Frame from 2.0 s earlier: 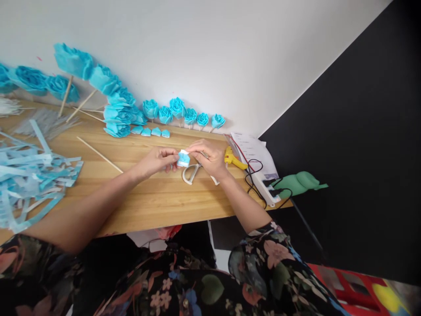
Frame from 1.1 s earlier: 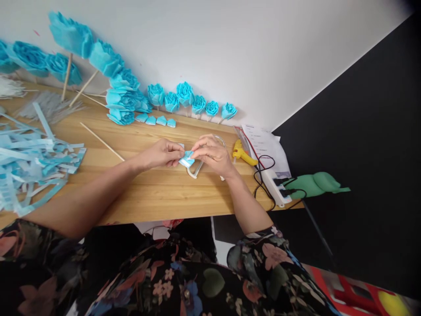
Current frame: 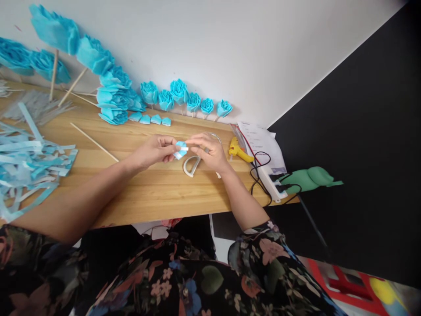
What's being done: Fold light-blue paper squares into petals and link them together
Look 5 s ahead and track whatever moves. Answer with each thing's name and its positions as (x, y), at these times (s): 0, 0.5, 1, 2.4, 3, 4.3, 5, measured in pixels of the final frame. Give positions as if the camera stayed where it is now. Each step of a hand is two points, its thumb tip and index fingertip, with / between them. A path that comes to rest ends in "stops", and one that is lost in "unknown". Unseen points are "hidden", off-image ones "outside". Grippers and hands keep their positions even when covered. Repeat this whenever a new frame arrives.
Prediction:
light-blue folded paper petal: (181, 150) (180, 139) (177, 145) (176, 141) (176, 141) (181, 138) (177, 138)
left hand: (185, 149)/(176, 155) (183, 139)/(175, 149) (179, 137)/(173, 146) (184, 149)/(182, 151) (183, 147)/(179, 152) (180, 137)/(175, 146) (181, 139)/(175, 142)
right hand: (191, 148)/(185, 143) (190, 141)/(186, 139) (182, 142)/(183, 145) (183, 142)/(183, 144) (178, 142)/(179, 126) (185, 136)/(186, 124) (184, 138)/(180, 138)

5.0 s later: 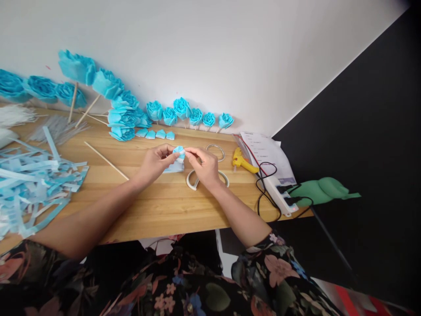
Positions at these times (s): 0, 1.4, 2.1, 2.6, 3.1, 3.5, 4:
right hand: (186, 153)/(183, 152) (185, 156)/(183, 139) (184, 157)/(181, 142) stops

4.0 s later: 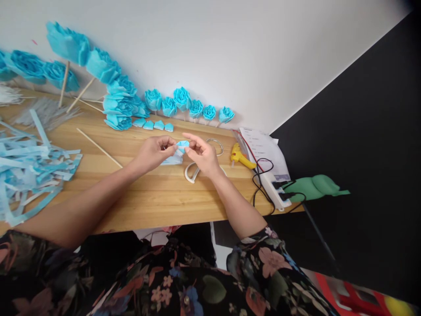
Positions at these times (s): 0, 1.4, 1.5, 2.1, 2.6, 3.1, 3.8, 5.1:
light-blue folded paper petal: (182, 147) (182, 142) (181, 140) (182, 141) (179, 138) (177, 142) (179, 139) (189, 185)
left hand: (178, 148)/(175, 151) (180, 144)/(173, 150) (179, 143)/(172, 149) (179, 147)/(175, 150) (180, 147)/(174, 150) (182, 149)/(177, 153) (180, 148)/(175, 151) (181, 192)/(179, 186)
right hand: (185, 149)/(181, 135) (185, 147)/(181, 132) (186, 145)/(182, 131) (188, 143)/(186, 129) (186, 147)/(183, 151) (183, 148)/(181, 151) (187, 146)/(185, 150) (121, 137)/(125, 141)

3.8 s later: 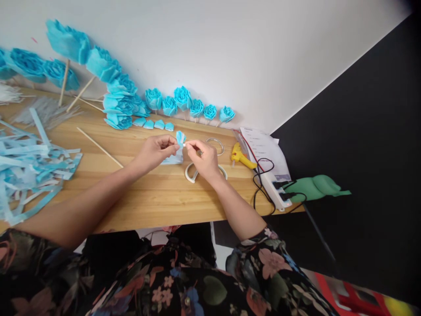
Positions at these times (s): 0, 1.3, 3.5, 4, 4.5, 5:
light-blue folded paper petal: (180, 139) (190, 185) (203, 149) (198, 153) (193, 146) (197, 145)
thin wooden stick: (100, 147) (100, 147) hidden (130, 140) stops
left hand: (181, 148)/(176, 150) (182, 192)/(180, 186) unknown
right hand: (188, 145)/(185, 150) (122, 136)/(125, 140) (207, 145)/(204, 136) (201, 149)/(197, 138) (202, 147)/(196, 142) (200, 148)/(198, 146)

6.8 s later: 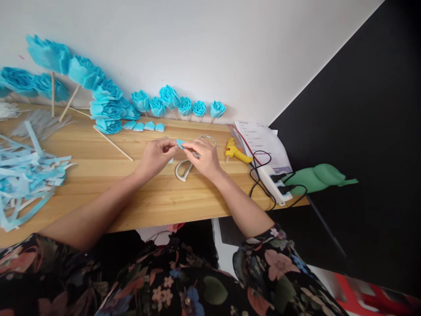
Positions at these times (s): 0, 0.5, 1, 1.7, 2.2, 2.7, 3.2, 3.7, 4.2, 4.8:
right hand: (184, 148)/(179, 147) (188, 145)/(185, 145) (189, 142)/(188, 143) (184, 148)/(182, 148) (185, 147)/(183, 150) (184, 148)/(182, 149) (186, 148)/(184, 152) (198, 136)/(190, 135) (189, 143)/(185, 132) (187, 148)/(181, 138)

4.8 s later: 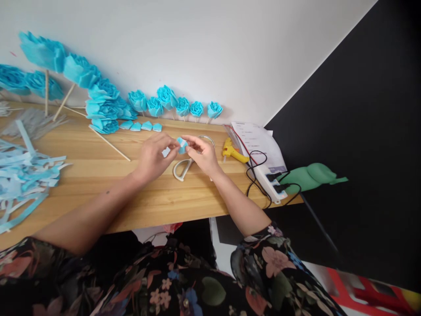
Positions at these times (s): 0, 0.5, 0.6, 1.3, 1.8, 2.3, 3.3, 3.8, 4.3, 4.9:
light-blue folded paper petal: (182, 145) (185, 142) (186, 141) (188, 138) (190, 137) (177, 133) (154, 140) (125, 125) (124, 137) (126, 142)
thin wooden stick: (110, 143) (110, 143) (110, 143) (110, 143) (110, 143) (110, 143) (110, 143) (110, 143) (69, 150) (59, 151)
small white paper strip: (182, 145) (128, 100) hidden hidden hidden hidden hidden hidden hidden hidden
left hand: (179, 147)/(178, 150) (126, 102)/(121, 107) (84, 101)/(80, 102) unknown
right hand: (185, 148)/(179, 138) (188, 145)/(183, 135) (188, 144)/(184, 134) (191, 141)/(188, 132) (193, 139)/(190, 131) (182, 136)/(177, 124) (165, 136)/(161, 128) (165, 130)/(161, 124) (173, 133)/(169, 127) (157, 126)/(155, 123)

